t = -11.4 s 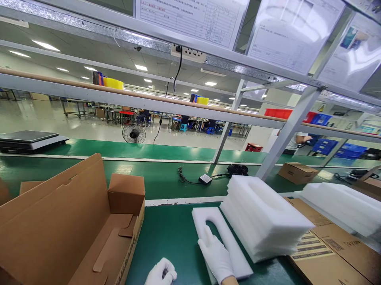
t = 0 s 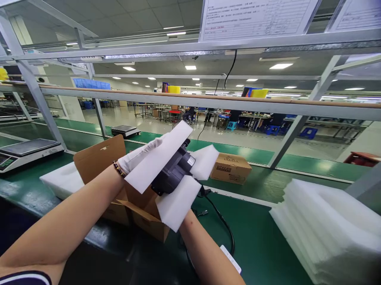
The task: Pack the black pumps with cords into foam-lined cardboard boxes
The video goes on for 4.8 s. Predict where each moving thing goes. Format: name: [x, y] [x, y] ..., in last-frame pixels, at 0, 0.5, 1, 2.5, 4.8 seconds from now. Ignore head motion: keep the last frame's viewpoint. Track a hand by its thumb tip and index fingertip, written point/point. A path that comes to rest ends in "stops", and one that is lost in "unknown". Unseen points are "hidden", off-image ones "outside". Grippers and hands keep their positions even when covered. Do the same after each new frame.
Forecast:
black pump: [174, 170] [161, 191] [168, 195] [186, 188] [186, 188]
white foam insert: [173, 170] [166, 187] [174, 196] [187, 188] [187, 188]
open cardboard box: [146, 214] [146, 214] [146, 214] [189, 183] [186, 188]
power adapter with black cord: [229, 260] [229, 260] [229, 260] [229, 260] [197, 165]
left hand: [162, 140]/[169, 147] [157, 157]/[170, 171] [169, 181]/[170, 171] [201, 209]/[205, 204] unknown

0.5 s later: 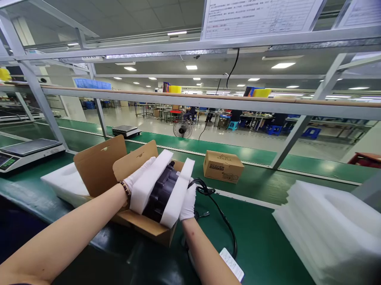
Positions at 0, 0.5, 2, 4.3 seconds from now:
black pump: [162, 192] [169, 196] [187, 189] [187, 189]
white foam insert: [167, 188] [175, 197] [188, 189] [188, 189]
open cardboard box: [146, 206] [146, 206] [191, 184] [188, 189]
power adapter with black cord: [231, 265] [231, 265] [231, 265] [199, 166]
left hand: [158, 158]/[171, 172] [170, 182]/[171, 172] [203, 210]/[207, 206] unknown

